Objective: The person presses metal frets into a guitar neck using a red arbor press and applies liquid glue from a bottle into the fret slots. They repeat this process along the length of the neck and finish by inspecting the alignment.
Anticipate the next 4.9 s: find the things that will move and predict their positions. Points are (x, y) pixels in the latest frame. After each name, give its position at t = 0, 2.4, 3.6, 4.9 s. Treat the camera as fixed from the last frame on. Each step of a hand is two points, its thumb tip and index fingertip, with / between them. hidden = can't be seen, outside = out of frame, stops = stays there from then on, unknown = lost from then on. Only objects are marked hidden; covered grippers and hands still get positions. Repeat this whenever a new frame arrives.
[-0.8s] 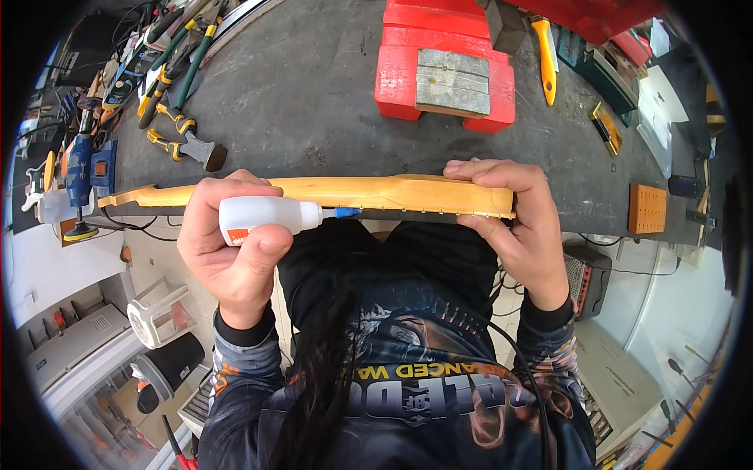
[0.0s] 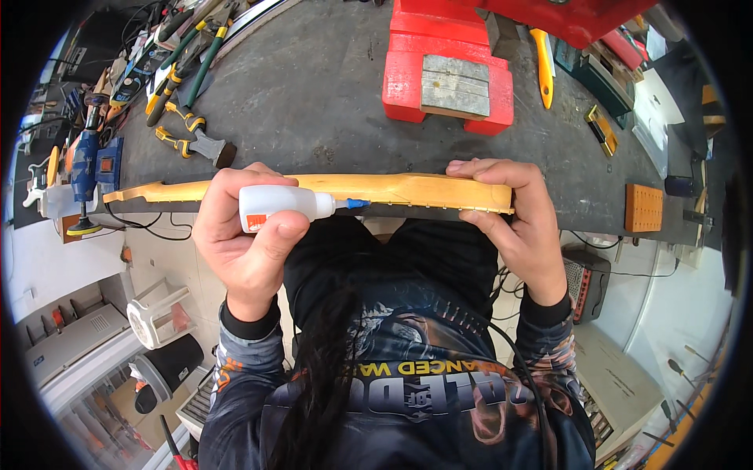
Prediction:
yellow maple guitar neck: (327, 188) hidden (326, 185) (291, 172)
white glue bottle with blue tip: (289, 206) (292, 205) (294, 205) (273, 31)
left hand: (294, 222)/(276, 185) (292, 213)/(282, 182) (291, 213)/(281, 184) (261, 55)/(254, 31)

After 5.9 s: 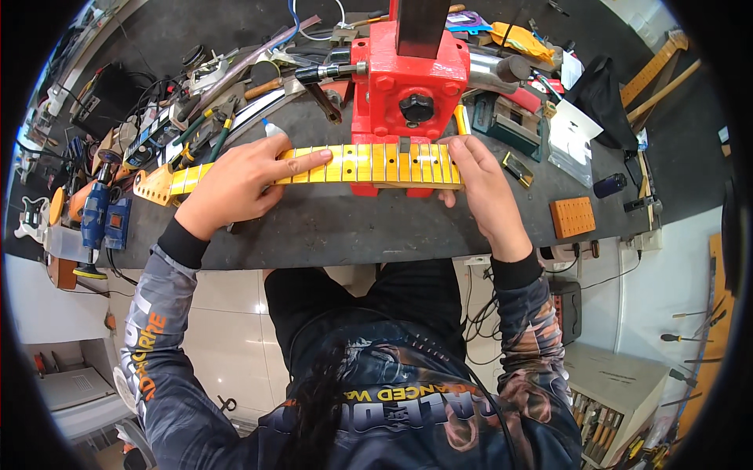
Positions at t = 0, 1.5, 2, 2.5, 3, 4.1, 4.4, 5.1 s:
yellow maple guitar neck: (308, 166) (313, 159) (310, 163) (310, 163) (295, 171) (290, 165) stops
steel press lever with leather grip: (512, 70) (624, 117) (530, 214) (522, 212) (532, 216) (526, 236) (521, 233) (513, 215)
black ratchet wrench: (320, 94) (320, 94) (320, 94) (320, 94) (320, 94) (320, 94) (396, 112) (315, 92)
left hand: (270, 184)/(327, 156) (284, 176)/(340, 150) (277, 179)/(332, 154) (280, 179)/(335, 153) (284, 182)/(336, 159) (322, 169)/(337, 121) (336, 85)/(360, 86) (310, 235)/(331, 192)
right hand: (453, 138)/(437, 152) (692, 347)/(644, 213) (531, 294)/(511, 254) (473, 278)/(493, 230) (476, 253)/(493, 247) (481, 254)/(499, 250) (483, 252)/(497, 248) (475, 250)/(489, 246)

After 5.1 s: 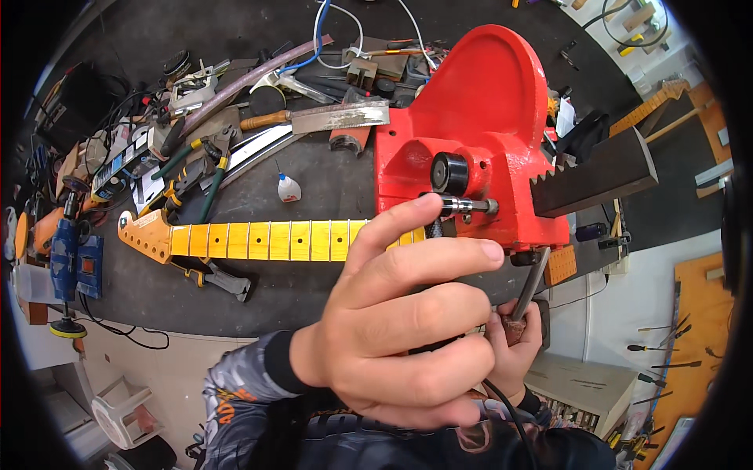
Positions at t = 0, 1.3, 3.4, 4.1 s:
black ratchet wrench: (435, 223) (389, 232) stops
left hand: (480, 402)/(471, 351) (408, 292)/(401, 289) (404, 303)/(387, 307) (419, 301)/(406, 306)
right hand: (492, 312)/(504, 310) (408, 303)/(415, 302) (394, 300)/(404, 297) (402, 291)/(392, 302)

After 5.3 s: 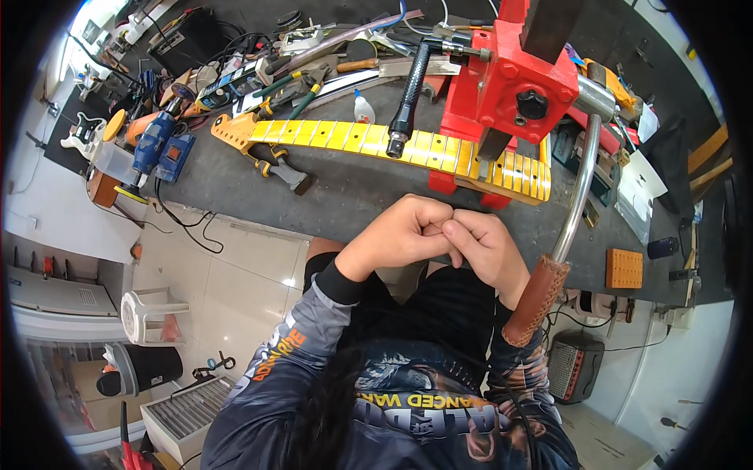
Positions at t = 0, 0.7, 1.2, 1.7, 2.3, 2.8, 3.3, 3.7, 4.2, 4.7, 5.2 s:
left hand: (460, 242)/(432, 241) (462, 243)/(427, 238) (461, 242)/(429, 238) (411, 241)/(387, 233) (283, 153)/(296, 117) (281, 150)/(293, 119) (312, 160)/(308, 150) (460, 228)/(428, 230) (456, 226)/(423, 235) (454, 226)/(425, 237) (457, 225)/(433, 237)
right hand: (446, 223)/(443, 243) (447, 224)/(446, 242) (448, 225)/(445, 242) (445, 226)/(445, 243) (441, 223)/(442, 237) (443, 222)/(441, 235) (442, 226)/(439, 236) (444, 231)/(448, 239) (436, 236)/(442, 237) (436, 237)/(440, 235) (432, 244)/(442, 240)

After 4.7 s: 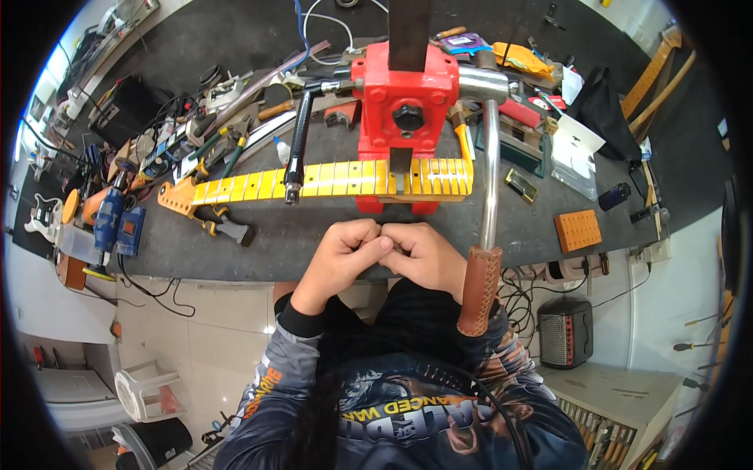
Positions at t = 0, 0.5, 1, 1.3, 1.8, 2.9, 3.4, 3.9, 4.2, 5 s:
left hand: (389, 240)/(365, 257) (392, 239)/(374, 256) (396, 239)/(383, 255) (392, 235)/(380, 250) stops

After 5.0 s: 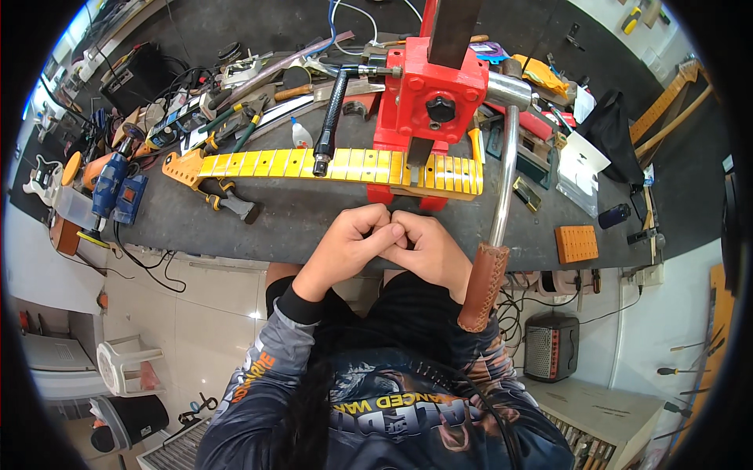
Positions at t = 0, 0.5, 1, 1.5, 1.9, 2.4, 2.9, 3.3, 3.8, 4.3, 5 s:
left hand: (397, 229)/(382, 242) (400, 228)/(384, 242) (403, 233)/(380, 244) (408, 239)/(382, 247) (409, 240)/(384, 248) (410, 241)/(384, 248) stops
right hand: (380, 249)/(393, 241) (378, 248)/(394, 241) (431, 206)/(471, 195) (425, 197)/(467, 167) (454, 198)/(468, 173) (441, 199)/(468, 169) (440, 200)/(467, 172) (438, 202)/(465, 172) (441, 200)/(466, 172) (441, 201)/(465, 173) (452, 198)/(469, 170)

